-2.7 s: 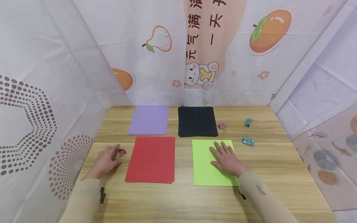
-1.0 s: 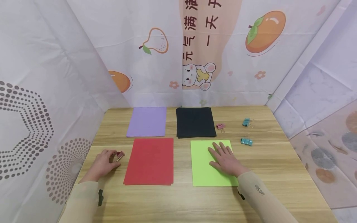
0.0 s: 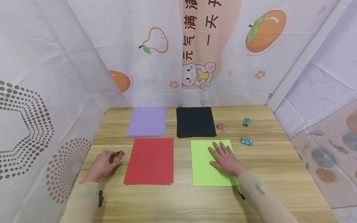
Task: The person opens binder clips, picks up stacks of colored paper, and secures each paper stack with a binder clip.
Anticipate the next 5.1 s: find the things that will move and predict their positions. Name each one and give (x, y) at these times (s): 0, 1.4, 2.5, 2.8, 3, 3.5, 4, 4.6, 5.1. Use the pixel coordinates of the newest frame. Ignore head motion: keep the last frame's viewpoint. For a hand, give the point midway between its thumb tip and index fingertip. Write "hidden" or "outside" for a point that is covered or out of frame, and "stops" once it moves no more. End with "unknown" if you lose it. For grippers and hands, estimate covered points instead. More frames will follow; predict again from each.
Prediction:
pink binder clip: (120, 155) (120, 153) (133, 149) (137, 150) (139, 151) (143, 153) (145, 154) stops
left hand: (115, 160) (115, 157) (127, 153) (132, 153) (134, 155) (138, 158) (140, 157) stops
right hand: (209, 157) (209, 157) (209, 157) (209, 155) (211, 152) (218, 151) stops

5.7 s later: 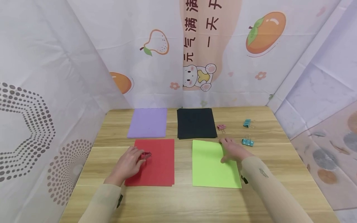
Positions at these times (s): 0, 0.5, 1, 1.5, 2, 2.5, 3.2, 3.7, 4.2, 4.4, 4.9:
pink binder clip: (147, 155) (146, 155) (146, 155) (147, 156) (147, 155) (149, 154) (155, 149) (164, 147) (169, 147) (171, 148) (172, 149)
lime green paper stack: (215, 164) (214, 164) (214, 164) (213, 164) (213, 165) (212, 163) (212, 160) (208, 158) (204, 156) stops
left hand: (142, 158) (141, 159) (141, 159) (142, 160) (142, 160) (143, 159) (150, 153) (158, 151) (164, 151) (166, 151) (168, 151)
right hand: (219, 153) (222, 149) (224, 149) (227, 148) (228, 147) (227, 143) (227, 140) (227, 138) (223, 137) stops

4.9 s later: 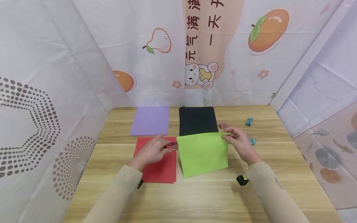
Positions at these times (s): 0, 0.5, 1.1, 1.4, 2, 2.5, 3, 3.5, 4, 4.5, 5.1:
pink binder clip: (174, 147) (175, 147) (176, 145) (176, 146) (177, 144) (177, 143) (178, 142) (178, 142) (179, 142) stops

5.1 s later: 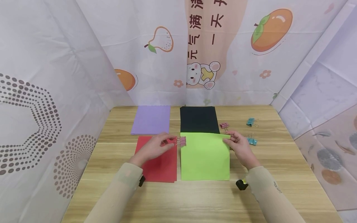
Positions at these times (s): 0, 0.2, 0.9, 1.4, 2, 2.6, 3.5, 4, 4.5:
lime green paper stack: (205, 156) (205, 156) (207, 158) (207, 160) (206, 162) stops
left hand: (173, 143) (171, 143) (161, 144) (153, 148) (148, 152) (147, 155) stops
right hand: (224, 138) (225, 138) (225, 139) (223, 141) (222, 143) (222, 144) (229, 141) (241, 136) (252, 135)

